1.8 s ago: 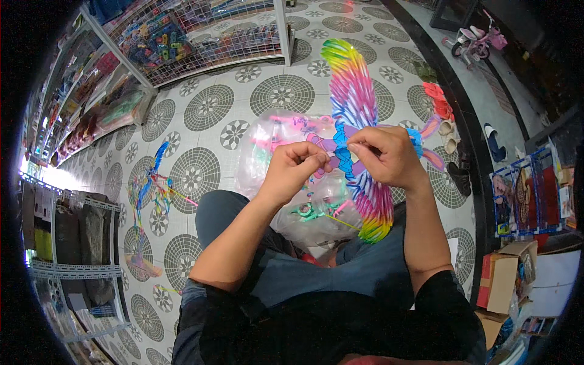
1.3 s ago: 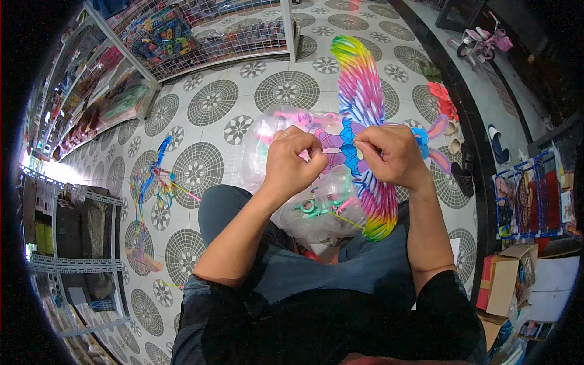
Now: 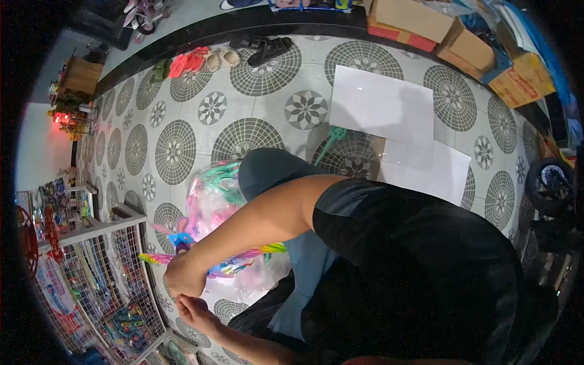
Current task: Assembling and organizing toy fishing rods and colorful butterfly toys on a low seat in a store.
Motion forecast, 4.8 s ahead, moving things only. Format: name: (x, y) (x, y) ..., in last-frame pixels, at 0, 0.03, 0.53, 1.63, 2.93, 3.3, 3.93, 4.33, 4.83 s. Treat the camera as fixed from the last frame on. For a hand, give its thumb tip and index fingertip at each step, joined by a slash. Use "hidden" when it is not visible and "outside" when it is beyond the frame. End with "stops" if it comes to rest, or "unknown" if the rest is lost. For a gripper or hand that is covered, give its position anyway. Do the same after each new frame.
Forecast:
rainbow-winged bunny butterfly toy: (196, 258) (196, 257) (190, 262) (209, 281) (213, 303) (202, 309) (217, 340) (211, 331) (213, 333)
mint green toy fishing rod with yellow tip: (320, 157) (320, 157) (320, 157) (260, 93) (123, 23) (160, 62) (213, 99) (222, 96) (241, 87)
left hand: (180, 296)/(188, 295) (181, 297)/(189, 296) (186, 318)/(192, 319) (177, 311)/(180, 309) (187, 315)/(185, 311) (177, 312)/(175, 306) (187, 346)/(185, 347) (187, 345)/(193, 345) (182, 331)/(184, 327)
right hand: (192, 292)/(190, 289) (193, 292)/(190, 289) (187, 299)/(180, 291) (261, 118)/(265, 113) (102, 182)/(110, 178) (149, 239)/(154, 224) (206, 238)/(206, 225) (210, 221)/(212, 209) (229, 194)/(240, 176)

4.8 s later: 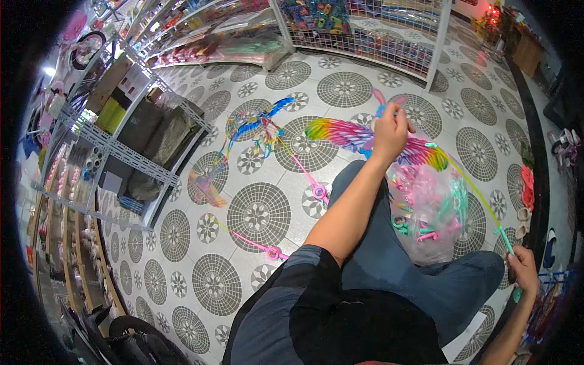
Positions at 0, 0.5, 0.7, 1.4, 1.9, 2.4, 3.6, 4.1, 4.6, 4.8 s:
rainbow-winged bunny butterfly toy: (380, 141) (409, 156) (382, 155) (394, 155) (393, 154) (391, 153) (380, 150) (406, 148) (413, 166) (400, 163)
mint green toy fishing rod with yellow tip: (501, 231) (512, 222) (516, 196) (552, 212) (562, 218) (561, 224) (456, 329) (476, 339) stops
left hand: (401, 109)/(402, 113) (410, 120)/(411, 123) (390, 123)/(393, 119) (377, 105)/(378, 110) (380, 103)/(382, 109) (377, 101)/(380, 108) (411, 121)/(405, 131) (447, 146)/(447, 152) (422, 142)/(425, 146) (417, 135)/(419, 139)
right hand: (509, 255)/(509, 261) (520, 248)/(520, 256) (527, 231)/(529, 231) (527, 201)/(527, 198) (534, 197)/(533, 191) (533, 194)/(532, 192) (447, 349)/(450, 348) (492, 242)/(486, 244) (433, 189)/(425, 194) (429, 206)/(422, 213)

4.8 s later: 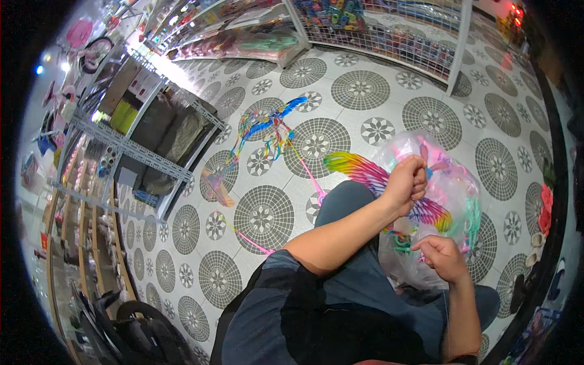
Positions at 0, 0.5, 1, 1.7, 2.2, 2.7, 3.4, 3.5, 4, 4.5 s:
rainbow-winged bunny butterfly toy: (400, 192) (428, 197) (436, 216) (439, 221) (442, 236) (449, 243) (452, 242) (451, 242) (446, 247) (451, 249)
left hand: (422, 162)/(424, 167) (434, 177)/(436, 187) (440, 186)/(440, 193) (444, 204)/(441, 206) (449, 217)/(447, 216) (446, 211)/(446, 210) (448, 210)/(447, 211) (448, 211)/(448, 213) (445, 203)/(445, 208) (447, 203)/(444, 208)
right hand: (424, 243)/(416, 249) (443, 221)/(436, 226) (436, 226)/(429, 229) (459, 221)/(455, 219) (456, 219)/(451, 219) (456, 223)/(454, 226) (456, 224)/(454, 227) (455, 222)/(454, 225) stops

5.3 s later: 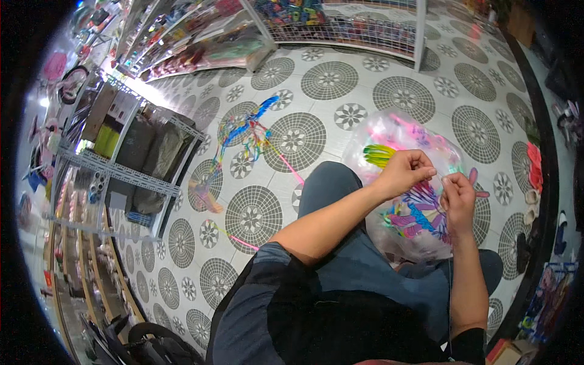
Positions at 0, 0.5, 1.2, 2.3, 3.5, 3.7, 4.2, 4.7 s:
rainbow-winged bunny butterfly toy: (427, 206) (431, 197) (438, 200) (434, 202) stops
left hand: (434, 171)/(431, 171) (420, 161)/(420, 162) (422, 164)/(421, 165) (424, 162)/(423, 166) (419, 162)/(424, 170) (419, 169)/(424, 173) (423, 174)/(425, 172) (426, 172)/(425, 174)
right hand: (445, 178)/(444, 182) (435, 175)/(435, 178) stops

